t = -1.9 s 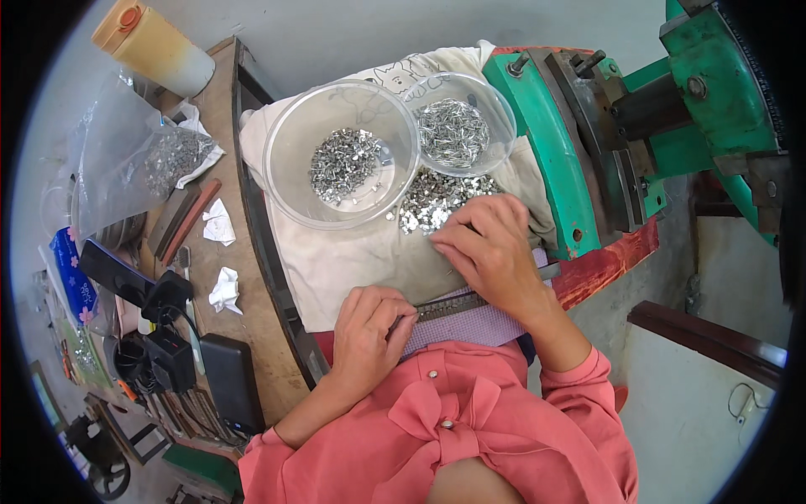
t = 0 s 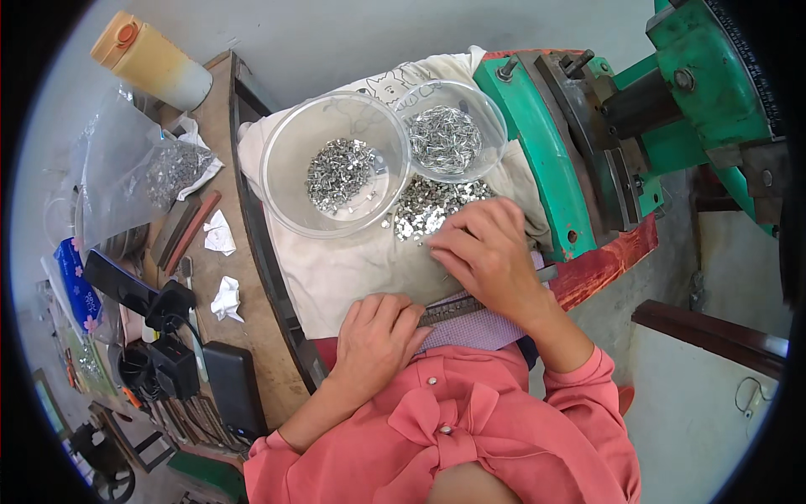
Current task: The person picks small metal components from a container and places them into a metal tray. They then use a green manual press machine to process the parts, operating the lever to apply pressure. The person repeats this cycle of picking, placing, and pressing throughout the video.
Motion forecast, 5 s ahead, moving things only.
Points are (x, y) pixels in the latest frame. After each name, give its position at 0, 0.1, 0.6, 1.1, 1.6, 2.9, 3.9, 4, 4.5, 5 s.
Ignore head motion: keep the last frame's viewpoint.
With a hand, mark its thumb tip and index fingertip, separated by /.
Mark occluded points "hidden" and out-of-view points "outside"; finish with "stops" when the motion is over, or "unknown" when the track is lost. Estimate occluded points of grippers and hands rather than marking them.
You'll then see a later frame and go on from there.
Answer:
left hand: (421, 329)/(417, 313) (419, 331)/(415, 313) (406, 331)/(400, 318) (408, 328)/(405, 320) (407, 328)/(405, 322) (414, 334)/(409, 314) (418, 328)/(422, 321) (419, 327)/(423, 320) (416, 324)/(415, 318) (416, 327)/(413, 317)
right hand: (441, 255)/(442, 247) (431, 249)/(432, 241) (466, 305)/(472, 299) (462, 274)/(464, 264) (424, 244)/(426, 235) (462, 281)/(467, 273) (467, 310)/(468, 301) (465, 317)/(466, 309) (467, 308)/(469, 299) (459, 316)/(458, 308)

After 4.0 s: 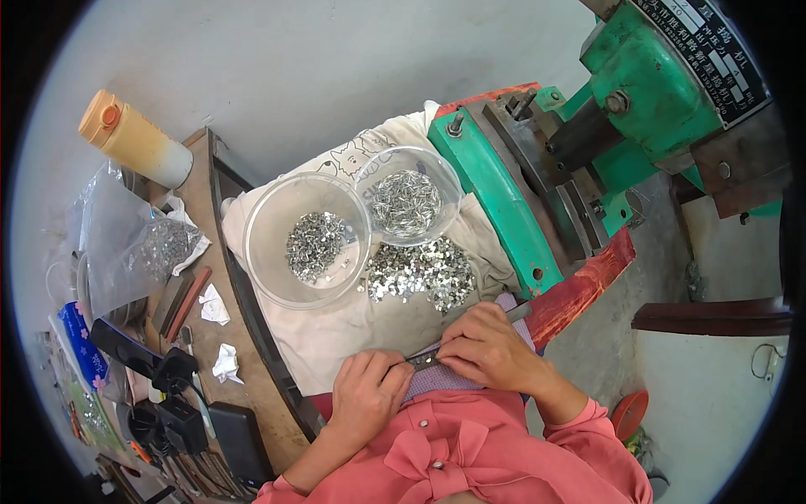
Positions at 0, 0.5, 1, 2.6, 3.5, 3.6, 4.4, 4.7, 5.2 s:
slotted dark metal tray strip: (427, 360) (426, 358) (420, 361) (409, 367) stops
left hand: (406, 376)/(408, 370) (402, 374)/(400, 369) (404, 376)/(398, 368) (356, 346)/(356, 334) (380, 360)/(376, 353) (389, 366)/(385, 359) (396, 379)/(390, 367) (402, 380)/(398, 371) (406, 374)/(396, 364)
right hand: (447, 363)/(446, 355) (447, 354)/(447, 346) (441, 363)/(438, 356) (412, 310)/(416, 303) (441, 363)/(441, 356) (439, 366)/(437, 360) (434, 370)/(428, 361) (432, 368)/(425, 364) (434, 359)/(429, 354)

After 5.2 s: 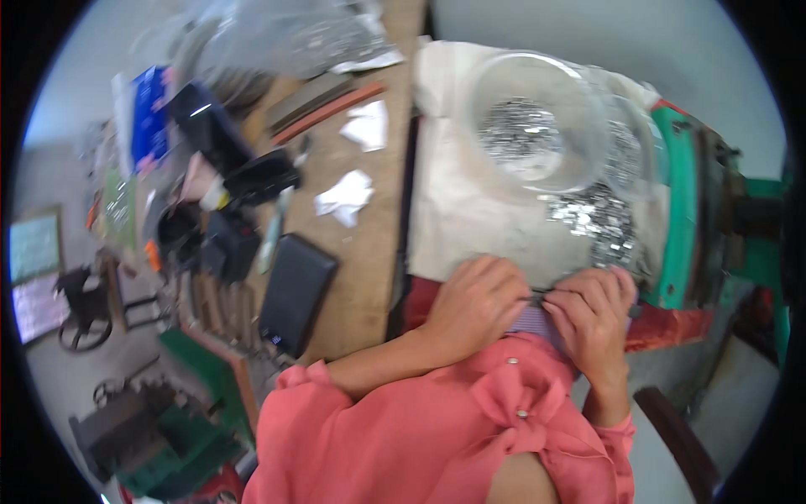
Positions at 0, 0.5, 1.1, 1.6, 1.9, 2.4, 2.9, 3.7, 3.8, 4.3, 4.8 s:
bunch of small silver metal pins: hidden hidden hidden hidden hidden hidden hidden (584, 145) (583, 147) (655, 146) (646, 156)
left hand: (517, 304)/(520, 289) (511, 303)/(521, 285) (521, 297)/(529, 287) (531, 300)/(535, 289) (530, 298)/(536, 288) (498, 295)/(505, 280) (499, 290)/(510, 283) (543, 302)/(555, 286) (558, 306)/(570, 289) (638, 176)/(648, 140) (644, 147)/(639, 149)
right hand: (553, 305)/(556, 298) (564, 282)/(569, 275) (620, 210)/(629, 210) (595, 269)/(603, 262) (561, 308)/(569, 300) (552, 301)/(560, 296) (628, 181)/(633, 164) (589, 153)/(590, 147) (592, 158)/(591, 150) (642, 141)/(634, 140) (652, 143)/(642, 143)

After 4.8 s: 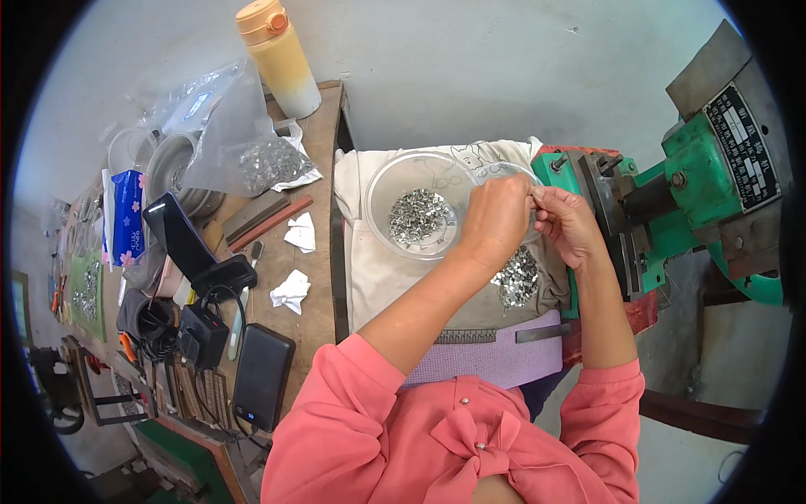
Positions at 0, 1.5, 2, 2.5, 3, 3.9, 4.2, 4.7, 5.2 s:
bunch of small silver metal pins: (533, 202) (521, 187) (507, 188) hidden hidden hidden hidden hidden hidden
left hand: (527, 196)/(523, 198) (516, 192)/(515, 190) (503, 201)/(500, 186) (435, 332)/(442, 317) (433, 355)/(436, 332) (464, 346)/(467, 336) (466, 345)/(467, 335) (461, 357)/(482, 337) (405, 358)/(415, 333)
right hand: (536, 189)/(529, 192) (527, 183)/(515, 186) (514, 181)/(513, 188) (520, 215)/(516, 221) (456, 317)/(462, 313) (478, 302)/(482, 298) (475, 308)/(480, 302) (475, 308)/(480, 303) (466, 320)/(472, 315)

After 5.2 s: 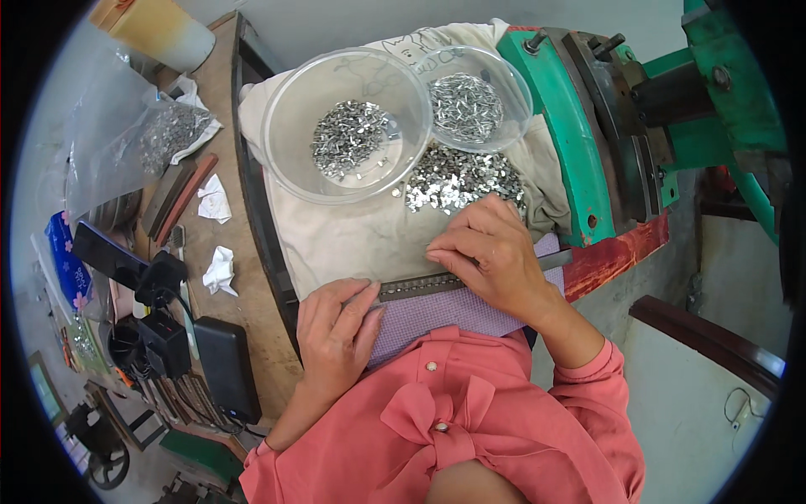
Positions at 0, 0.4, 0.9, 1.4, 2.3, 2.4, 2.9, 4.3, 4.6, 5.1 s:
left hand: (372, 314)/(375, 287) (385, 303)/(383, 289) (391, 305)/(389, 287) (383, 306)/(379, 289) stops
right hand: (436, 259)/(442, 253) (428, 259)/(431, 253) (431, 257)/(434, 250) (427, 261)/(432, 252) (413, 265)/(416, 258) (413, 265)/(416, 258) (397, 283)/(402, 275) (400, 289)/(401, 276) (399, 288)/(404, 276) (411, 287)/(420, 274)

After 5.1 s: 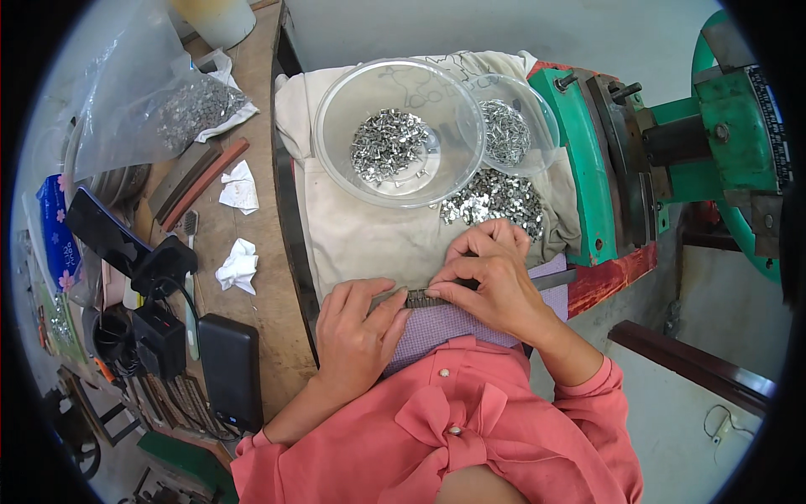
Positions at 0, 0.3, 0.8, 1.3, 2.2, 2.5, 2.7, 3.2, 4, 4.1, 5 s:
right hand: (433, 296)/(441, 284) (436, 296)/(444, 284) (446, 295)/(453, 284) (455, 293)/(461, 284) (471, 291)/(479, 283) (474, 291)/(483, 283) (479, 290)/(487, 281) (481, 287)/(491, 278) (424, 300)/(429, 289) (424, 300)/(429, 289) (510, 161)/(516, 156)

